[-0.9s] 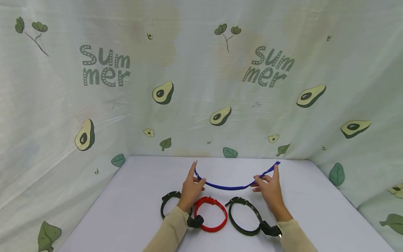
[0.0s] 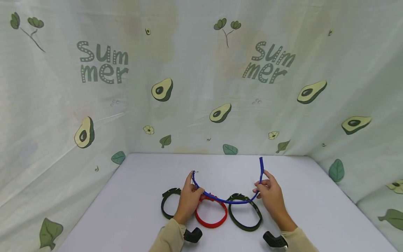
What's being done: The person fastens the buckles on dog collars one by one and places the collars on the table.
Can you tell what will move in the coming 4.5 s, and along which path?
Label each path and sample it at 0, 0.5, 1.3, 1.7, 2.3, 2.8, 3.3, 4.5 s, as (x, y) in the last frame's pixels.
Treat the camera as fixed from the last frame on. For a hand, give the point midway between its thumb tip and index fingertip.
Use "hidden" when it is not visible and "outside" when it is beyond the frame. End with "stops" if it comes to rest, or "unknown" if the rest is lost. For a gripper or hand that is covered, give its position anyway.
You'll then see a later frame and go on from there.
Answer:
blue dog collar: (230, 202) (234, 211) (235, 218) (233, 221) (236, 225) (235, 213) stops
left hand: (198, 181) (204, 183) (206, 186) (208, 185) (214, 182) (215, 169) (215, 163) (215, 163)
right hand: (264, 178) (258, 180) (257, 183) (256, 183) (249, 186) (247, 176) (249, 169) (239, 175)

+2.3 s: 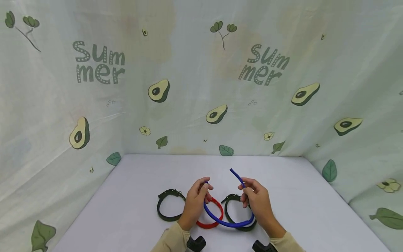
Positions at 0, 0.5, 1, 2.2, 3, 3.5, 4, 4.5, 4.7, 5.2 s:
blue dog collar: (232, 225) (231, 213) stops
left hand: (210, 183) (211, 169) (211, 164) (211, 164) (221, 171) (224, 173) (223, 172) (223, 171) (229, 176) (233, 180)
right hand: (245, 186) (243, 176) (245, 169) (235, 175) (228, 176) (226, 177) (226, 179) (232, 181) (234, 178) (236, 173)

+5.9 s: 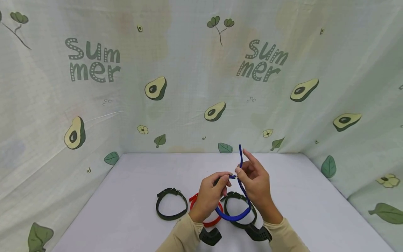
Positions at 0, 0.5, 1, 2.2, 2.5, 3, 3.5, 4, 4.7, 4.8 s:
blue dog collar: (232, 218) (232, 216) (230, 213) (229, 209) (229, 211) (231, 209) (234, 206) stops
left hand: (232, 178) (230, 175) (227, 172) (229, 176) (227, 174) (228, 175) (218, 168) (228, 175) (233, 177) (233, 176)
right hand: (243, 162) (243, 162) (240, 167) (235, 176) (233, 175) (228, 177) (234, 177) (235, 173) stops

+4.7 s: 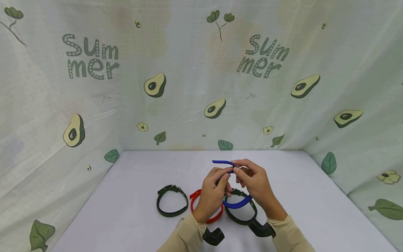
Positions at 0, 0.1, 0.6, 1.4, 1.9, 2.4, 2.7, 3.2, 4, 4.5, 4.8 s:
blue dog collar: (236, 206) (236, 206) (233, 203) (230, 203) (228, 207) (228, 208) stops
left hand: (233, 174) (233, 174) (226, 170) (229, 174) (229, 176) (228, 175) (229, 175) stops

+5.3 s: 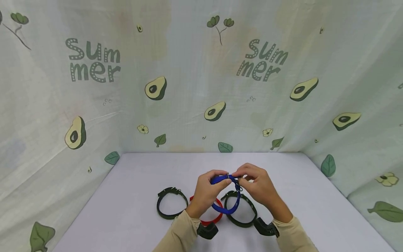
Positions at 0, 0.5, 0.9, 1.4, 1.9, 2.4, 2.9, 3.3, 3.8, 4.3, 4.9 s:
blue dog collar: (225, 211) (226, 212) (228, 213) (228, 213) (229, 213) (227, 211) (226, 208) (231, 207) (245, 204) (257, 205) hidden
left hand: (231, 179) (228, 178) (229, 179) (228, 177) (228, 177) (225, 175) (220, 174) (222, 173) (238, 176) (246, 184) unknown
right hand: (237, 179) (232, 178) (229, 179) (233, 179) (233, 179) (233, 179) (237, 186) (244, 195) (261, 187) (270, 188) unknown

